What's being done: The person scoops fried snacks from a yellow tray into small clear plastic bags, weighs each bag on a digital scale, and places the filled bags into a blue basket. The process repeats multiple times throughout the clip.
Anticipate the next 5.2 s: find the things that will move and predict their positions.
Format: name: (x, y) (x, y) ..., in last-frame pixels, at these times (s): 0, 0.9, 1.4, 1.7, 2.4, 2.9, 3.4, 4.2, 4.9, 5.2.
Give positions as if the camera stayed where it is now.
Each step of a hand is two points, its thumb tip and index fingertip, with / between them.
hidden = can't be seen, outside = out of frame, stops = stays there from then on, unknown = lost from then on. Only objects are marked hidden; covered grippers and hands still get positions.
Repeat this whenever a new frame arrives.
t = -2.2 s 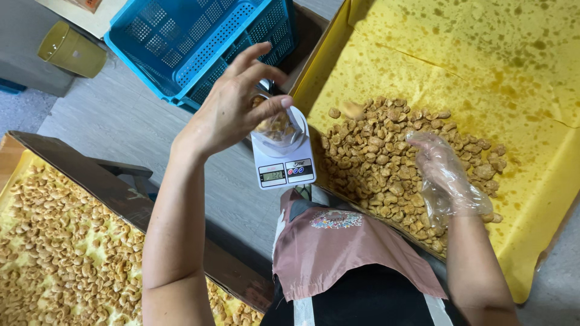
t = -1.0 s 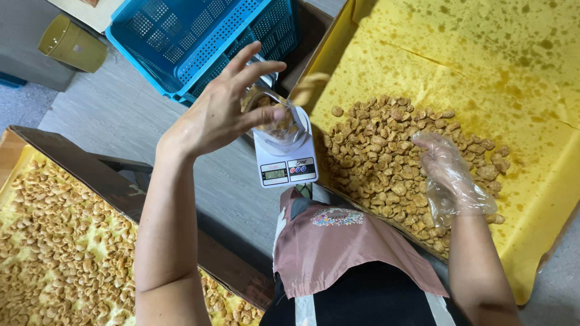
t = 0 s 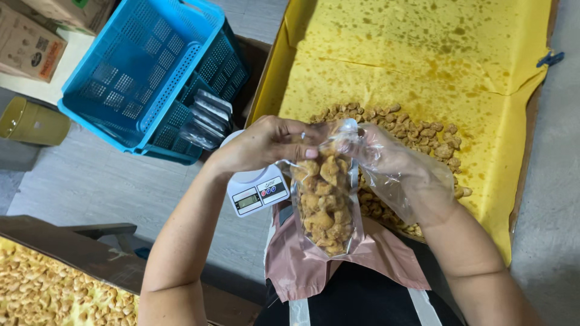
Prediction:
clear plastic snack pouch: (324, 192) (335, 201) (346, 198) (349, 197) (344, 197) (319, 194) (110, 94) (198, 125) (176, 119) (176, 119)
left hand: (314, 157)/(321, 145) (327, 170)/(321, 168) (332, 153)/(336, 145) (340, 143)/(344, 123) (330, 154)/(317, 151) (291, 166)/(277, 136) (87, 98)/(92, 82) (195, 126)/(198, 123) (152, 104)/(162, 116) (204, 154)/(199, 152)
right hand: (339, 153)/(326, 146) (344, 149)/(331, 147) (351, 153)/(338, 136) (369, 152)/(351, 139) (365, 147)/(355, 141) (323, 143)/(316, 138) (272, 120)/(265, 115) (278, 136)/(278, 135) (272, 123)/(274, 125) (263, 122)/(265, 123)

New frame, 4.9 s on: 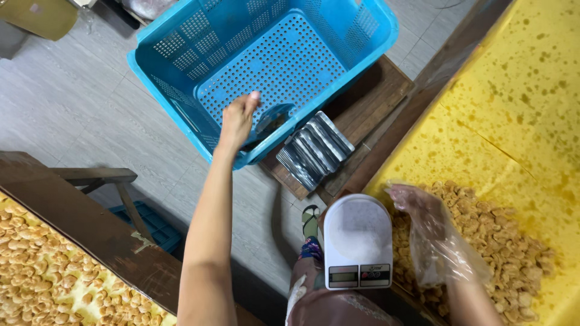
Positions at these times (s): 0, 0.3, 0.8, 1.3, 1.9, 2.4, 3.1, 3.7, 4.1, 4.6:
clear plastic snack pouch with silver back: hidden hidden (290, 156) (435, 208) (491, 229) (490, 240) (541, 283) (497, 246) (484, 244) (499, 256)
left hand: (255, 97)/(254, 107) (285, 171)/(279, 165) (288, 153)/(289, 155) (470, 251)/(464, 251) (475, 261)/(483, 252) (467, 256)/(490, 233) (439, 210)/(424, 177) (441, 205)/(443, 190) (443, 213)/(433, 205) (443, 203)/(438, 210)
right hand: (401, 197)/(392, 190) (396, 197)/(389, 190) (431, 228)/(422, 215) (474, 254)/(462, 251) (478, 252)/(467, 254) (497, 246)/(486, 245) (573, 316)/(559, 290) (551, 300)/(523, 278) (528, 287)/(506, 279) (553, 303)/(539, 289)

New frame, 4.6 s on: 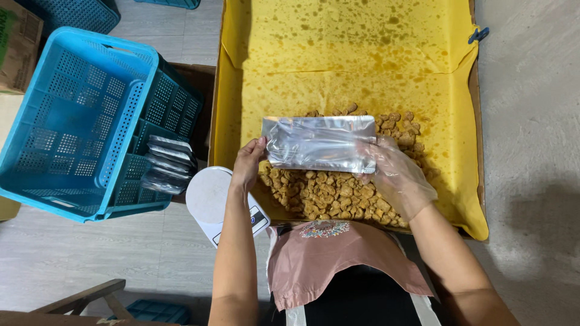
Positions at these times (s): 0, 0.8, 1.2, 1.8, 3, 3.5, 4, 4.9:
clear plastic snack pouch with silver back: (319, 144) (238, 119) (231, 132) (281, 140) (361, 148) (384, 143) (347, 132) (345, 138)
handful of fried snacks: hidden hidden hidden (350, 165) (410, 137) (422, 132) hidden hidden
left hand: (262, 137)/(272, 145) (224, 137)/(232, 106) (217, 151)/(222, 120) (262, 153)/(273, 124) (356, 162)/(358, 133) (389, 156)/(384, 123) (341, 144)/(341, 119) (338, 153)/(338, 119)
right hand: (357, 149)/(356, 146) (270, 118)/(273, 94) (268, 188)/(258, 176) (345, 186)/(337, 159) (417, 139)/(417, 119) (443, 118)/(417, 102) (415, 170)/(449, 168) (381, 181)/(387, 163)

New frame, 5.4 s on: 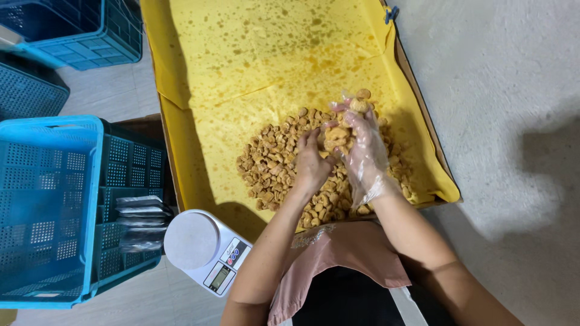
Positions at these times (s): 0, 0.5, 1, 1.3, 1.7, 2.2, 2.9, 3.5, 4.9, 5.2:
clear plastic snack pouch with silver back: (324, 145) (325, 138) (301, 147) (285, 159) (287, 167) (310, 158) (303, 151) (290, 167) (292, 162) (270, 173)
handful of fried snacks: hidden hidden hidden hidden (359, 171) (353, 140) hidden hidden hidden hidden
left hand: (341, 156)/(319, 129) (334, 151)/(321, 123) (296, 154)/(303, 134) (278, 164)/(278, 145) (277, 178)/(278, 151) (308, 172)/(301, 141) (304, 163)/(303, 150) (286, 185)/(286, 155) (293, 159)/(283, 127) (265, 192)/(262, 163)
right hand: (351, 116)/(343, 108) (341, 112)/(343, 93) (414, 146)/(421, 144) (410, 157)/(417, 159) (355, 163)/(376, 159) (364, 130)/(351, 121) (403, 108)/(393, 100) (389, 130)/(398, 130) (367, 109)/(365, 110) (334, 136)/(334, 134)

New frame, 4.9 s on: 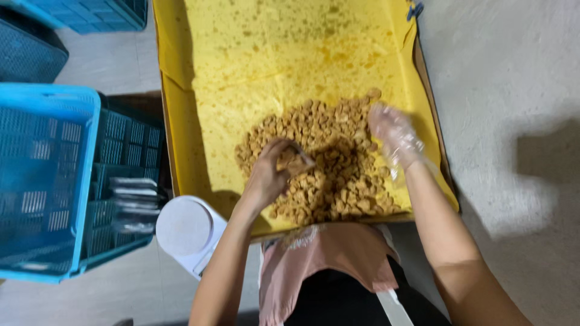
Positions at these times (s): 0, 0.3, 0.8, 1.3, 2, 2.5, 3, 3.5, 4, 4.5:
clear plastic snack pouch with silver back: (295, 161) (271, 170) (269, 172) (288, 152) (292, 157) (289, 157) (257, 171) (254, 178) (255, 182) (215, 194)
handful of fried snacks: hidden hidden (326, 159) (311, 140) (292, 156) hidden hidden hidden hidden hidden
left hand: (296, 159)/(289, 125) (265, 189)/(263, 159) (262, 187)/(262, 151) (287, 165)/(283, 132) (281, 162)/(287, 132) (287, 168)/(285, 143) (247, 184)/(246, 158) (249, 191)/(247, 163) (257, 196)/(260, 165) (219, 200)/(216, 172)
right hand: (375, 113)/(373, 112) (338, 136)/(337, 133) (329, 165)/(328, 148) (308, 157)/(299, 128) (305, 136)/(295, 114) (334, 128)/(327, 115) (324, 162)/(321, 159) (326, 164)/(307, 145) (268, 182)/(275, 184) (248, 191)/(234, 194)

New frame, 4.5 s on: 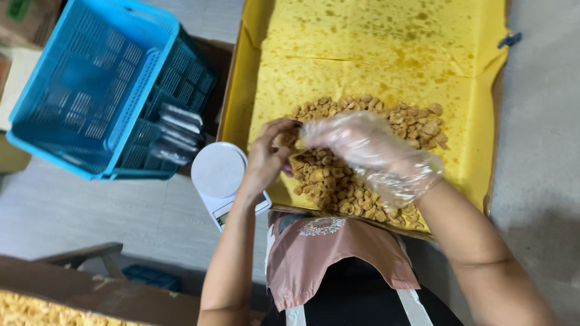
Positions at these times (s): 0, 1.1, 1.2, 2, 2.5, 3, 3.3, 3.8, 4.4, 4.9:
clear plastic snack pouch with silver back: (289, 141) (187, 169) (187, 169) (271, 72) (310, 89) (314, 96) (314, 102) (309, 109) (308, 115) (325, 192)
left hand: (288, 149)/(293, 122) (162, 184)/(121, 157) (183, 187)/(146, 153) (226, 48)/(220, 58) (280, 60)/(293, 48) (302, 69)/(309, 62) (302, 99)/(304, 74) (293, 105)/(306, 79) (297, 120)/(287, 95) (309, 155)/(302, 145)
right hand: (323, 148)/(311, 146) (293, 139)/(285, 130) (292, 140)/(288, 133) (322, 116)/(319, 117) (346, 120)/(335, 111) (346, 127)/(333, 116) (346, 127)/(337, 117) (338, 133)/(328, 127) (334, 142)/(319, 132) (332, 150)/(316, 122)

